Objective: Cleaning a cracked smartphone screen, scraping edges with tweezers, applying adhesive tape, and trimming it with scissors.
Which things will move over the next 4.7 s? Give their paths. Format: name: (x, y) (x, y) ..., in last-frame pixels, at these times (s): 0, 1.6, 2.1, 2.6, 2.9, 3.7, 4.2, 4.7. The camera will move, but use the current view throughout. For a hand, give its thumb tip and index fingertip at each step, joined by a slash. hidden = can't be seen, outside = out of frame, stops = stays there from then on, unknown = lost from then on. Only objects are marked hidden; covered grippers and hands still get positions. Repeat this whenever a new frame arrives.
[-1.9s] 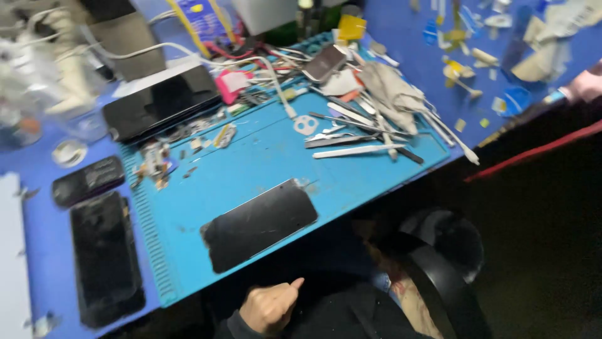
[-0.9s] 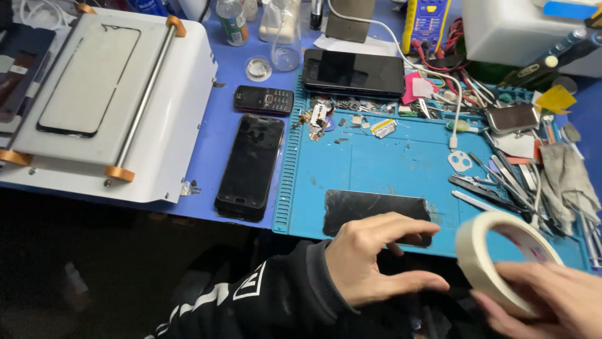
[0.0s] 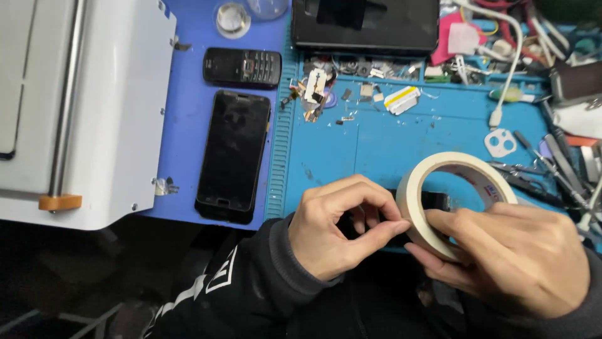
roll of white masking tape: (456, 207) hidden hidden hidden (522, 223) (518, 225) (508, 225) (508, 222)
left hand: (400, 226)/(392, 217) (322, 222)/(297, 205) (330, 207)/(313, 187) (334, 205)/(316, 186) (329, 205)/(313, 186) (331, 205)/(315, 187) (330, 207)/(316, 190) (330, 204)/(319, 172)

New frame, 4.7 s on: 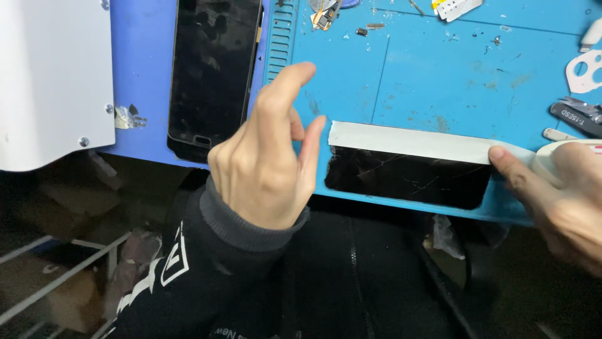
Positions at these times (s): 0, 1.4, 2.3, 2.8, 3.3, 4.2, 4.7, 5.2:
roll of white masking tape: (574, 168) hidden outside (560, 271) (538, 261) hidden hidden (591, 200)
left hand: (327, 131)/(310, 73) (512, 166)/(528, 152) (539, 170)/(537, 169) (543, 276)/(512, 240) (449, 279)/(445, 239) (333, 190)/(321, 190) (336, 178)/(323, 185) (343, 175)/(329, 180)
right hand: (524, 188)/(490, 151) (558, 193)/(587, 182) (563, 227)/(550, 196) (512, 286)/(544, 230) (464, 297)/(455, 232) unknown

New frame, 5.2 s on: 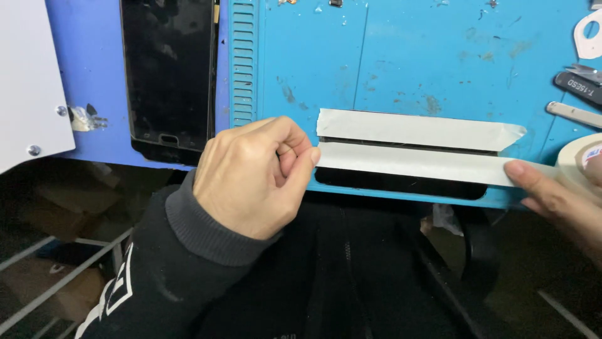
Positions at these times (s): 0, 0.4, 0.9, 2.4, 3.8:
roll of white masking tape: (585, 167) (579, 167) (578, 167) (568, 164) outside
left hand: (311, 154)/(296, 161) (307, 155)/(292, 163) (306, 155)/(291, 163) (292, 151)/(277, 153) (507, 199)/(510, 163)
right hand: (526, 205)/(510, 184) (517, 183)/(520, 178) (527, 191)/(511, 170) (521, 179)/(509, 161) (562, 165)/(582, 164)

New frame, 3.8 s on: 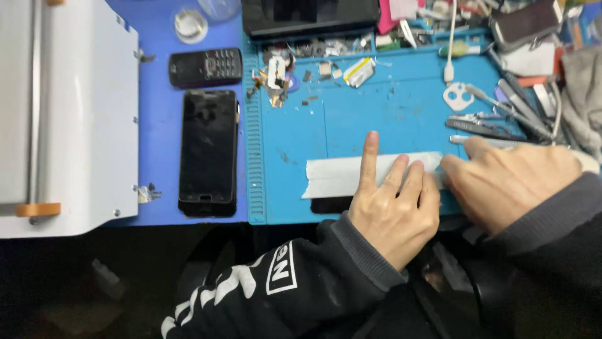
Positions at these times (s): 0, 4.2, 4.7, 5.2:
roll of white masking tape: (564, 164) hidden hidden (512, 209)
left hand: (428, 201)/(419, 176) (311, 220)/(295, 229) (310, 221)/(296, 231) (308, 218)/(292, 227)

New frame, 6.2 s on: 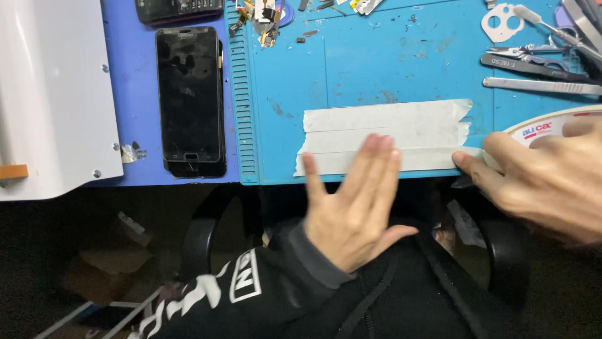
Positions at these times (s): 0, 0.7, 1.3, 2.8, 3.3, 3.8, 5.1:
cracked smartphone screen: (383, 138) (383, 138) (383, 138) (383, 138) (408, 117) (411, 124) (375, 149)
roll of white masking tape: (555, 137) outside outside hidden hidden hidden hidden
small metal scissors: (523, 52) (523, 52) (523, 52) (523, 52) (523, 52) (523, 52) (529, 70)
left hand: (413, 231)/(391, 151) (452, 177)/(474, 132) (489, 137)/(494, 130) (508, 167)/(540, 99) (485, 161)/(464, 72) (515, 153)/(501, 125) (370, 79)/(376, 69)
right hand: (497, 179)/(454, 152) (498, 148)/(530, 142) (526, 152)/(541, 155) unknown

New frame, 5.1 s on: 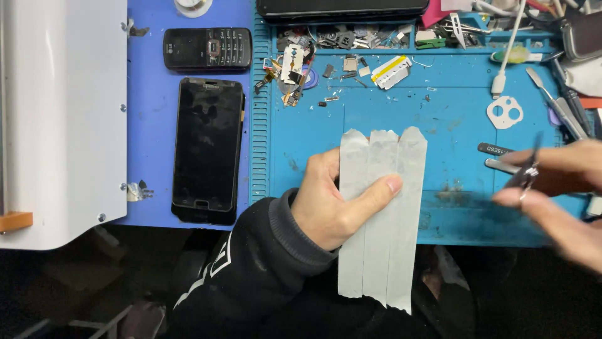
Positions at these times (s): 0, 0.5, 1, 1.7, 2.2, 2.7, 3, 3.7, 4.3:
small metal scissors: (528, 175) (442, 179) (441, 171) (444, 170) (443, 166) (448, 170) (452, 174) (448, 173) (457, 176)
left hand: (394, 186)/(398, 172) (399, 187)/(404, 159) (397, 189)/(402, 164) (397, 190)/(401, 167) (396, 191)/(403, 166) (399, 195)/(403, 179) (397, 194)/(403, 166) (401, 198)/(404, 179) (401, 201)/(405, 183)
right hand: (502, 196)/(506, 164) (436, 209)/(446, 175) (433, 204)/(442, 172) (445, 210)/(451, 166) (439, 204)/(448, 162) (447, 210)/(455, 166) (443, 215)/(459, 169) (444, 214)/(456, 170) (463, 212)/(463, 175)

